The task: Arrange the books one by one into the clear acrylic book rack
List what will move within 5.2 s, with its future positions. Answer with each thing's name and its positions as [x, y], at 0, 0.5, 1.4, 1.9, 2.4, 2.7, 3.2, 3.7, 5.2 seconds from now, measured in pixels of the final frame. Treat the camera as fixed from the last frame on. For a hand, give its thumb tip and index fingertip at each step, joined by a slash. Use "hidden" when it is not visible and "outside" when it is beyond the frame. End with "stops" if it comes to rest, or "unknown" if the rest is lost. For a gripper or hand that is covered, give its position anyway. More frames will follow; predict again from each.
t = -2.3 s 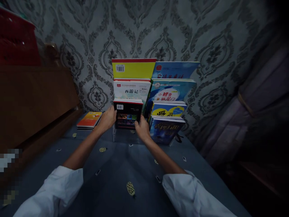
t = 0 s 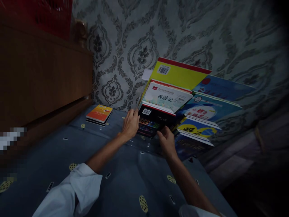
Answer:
orange and yellow book: [100, 113] [100, 113] [100, 112] [100, 112] [100, 112] [99, 113] [98, 141] [97, 144] [113, 176]
left hand: [139, 115]/[140, 110] [138, 116]/[140, 110] [111, 120]/[108, 115] [106, 120]/[101, 117] [107, 123]/[105, 120] [103, 121]/[102, 119] [105, 156]/[104, 151] [100, 131]/[99, 126] [113, 154]/[109, 145]
right hand: [157, 130]/[157, 126] [156, 130]/[157, 123] [137, 157]/[136, 150] [139, 158]/[134, 153] [139, 158]/[133, 154] [139, 158]/[133, 154] [138, 158]/[132, 154] [137, 159]/[132, 156] [130, 163]/[127, 157]

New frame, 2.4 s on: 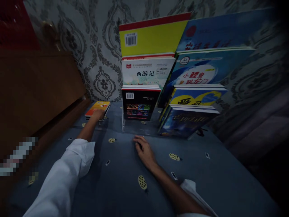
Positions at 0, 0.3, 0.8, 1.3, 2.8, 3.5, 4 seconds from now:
orange and yellow book: [98, 109] [97, 110] [98, 136] [102, 138] [118, 162] [115, 161] [114, 161]
left hand: [105, 117]/[104, 115] [99, 117]/[99, 115] [101, 147]/[102, 143] [98, 126]/[98, 122] [110, 144]/[107, 136] [115, 145]/[115, 137] [120, 146]/[123, 138]
right hand: [136, 143]/[131, 140] [136, 143]/[130, 141] [136, 143]/[130, 141] [134, 144]/[130, 142] [127, 149]/[126, 144] [127, 154]/[125, 144] [128, 154]/[125, 144]

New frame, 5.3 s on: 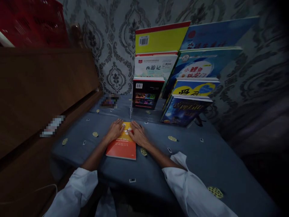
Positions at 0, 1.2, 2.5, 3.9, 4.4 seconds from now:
orange and yellow book: [123, 140] [123, 142] [135, 143] [132, 145] [133, 145]
left hand: [124, 126]/[124, 122] [123, 132]/[123, 125] [120, 136]/[121, 131] [132, 155]/[129, 141] [127, 139]/[127, 131]
right hand: [128, 131]/[129, 124] [129, 166]/[128, 146] [146, 141]/[145, 132] [150, 141]/[145, 133] [147, 146]/[142, 142]

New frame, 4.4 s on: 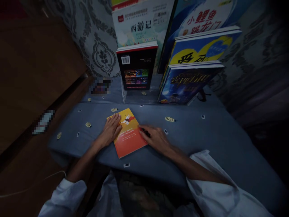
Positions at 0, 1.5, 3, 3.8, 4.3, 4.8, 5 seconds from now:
orange and yellow book: [127, 131] [127, 132] [127, 132] [128, 132] [127, 132] [122, 130] [121, 127]
left hand: [120, 126]/[120, 117] [141, 149]/[149, 135] [113, 124]/[113, 117] [121, 120]/[121, 113] [126, 117]/[129, 110] [122, 116]/[123, 110] [117, 115]/[115, 109]
right hand: [141, 131]/[136, 127] [147, 124]/[141, 119] [116, 123]/[110, 117] [122, 118]/[119, 113] [129, 121]/[125, 113] [128, 126]/[122, 119] [124, 121]/[118, 117]

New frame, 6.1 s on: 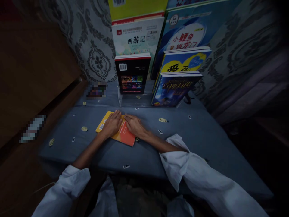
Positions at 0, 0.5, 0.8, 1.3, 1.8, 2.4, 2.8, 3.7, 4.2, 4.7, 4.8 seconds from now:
orange and yellow book: [117, 128] [117, 128] [117, 127] [118, 128] [118, 128] [118, 129] [118, 129] [117, 134] [117, 133] [121, 136] [124, 139]
left hand: [121, 120]/[121, 113] [128, 121]/[129, 115] [131, 123]/[133, 116] [137, 128]/[140, 119] [140, 145]/[141, 129] [135, 154]/[136, 134] [134, 153]/[136, 136] [105, 133]/[100, 123] [105, 129]/[101, 121] [108, 133]/[105, 126] [110, 138]/[106, 131]
right hand: [126, 121]/[121, 118] [131, 122]/[126, 118] [134, 123]/[129, 118] [140, 129]/[134, 121] [141, 131]/[135, 123] [138, 131]/[133, 123] [136, 132]/[132, 122] [124, 142]/[125, 129] [116, 160]/[114, 138] [125, 166]/[117, 151] [130, 174]/[121, 152]

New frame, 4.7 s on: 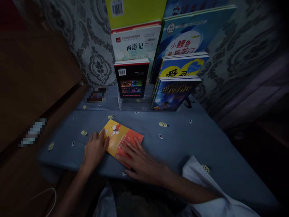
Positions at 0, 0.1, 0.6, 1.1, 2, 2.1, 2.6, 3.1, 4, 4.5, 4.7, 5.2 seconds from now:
orange and yellow book: [121, 141] [123, 144] [128, 155] [126, 137] [119, 131] [119, 132] [118, 131] [118, 131] [118, 132] [118, 131] [119, 132] [120, 132]
left hand: [107, 137]/[105, 130] [109, 142]/[105, 135] [118, 174]/[114, 151] [114, 147]/[114, 143] [107, 135]/[106, 127] [108, 132]/[107, 124] [113, 120]/[114, 114] [119, 118]/[120, 114] [127, 116]/[132, 113] [126, 116]/[131, 113] [123, 115]/[126, 112] [118, 116]/[121, 111]
right hand: [124, 172]/[116, 156] [128, 181]/[120, 158] [143, 183]/[128, 176] [139, 139]/[137, 131] [129, 126]/[126, 122] [129, 127]/[126, 123] [128, 128]/[124, 122] [128, 128]/[124, 121] [126, 126]/[123, 116] [128, 151]/[124, 130] [132, 145]/[125, 130] [137, 140]/[131, 130]

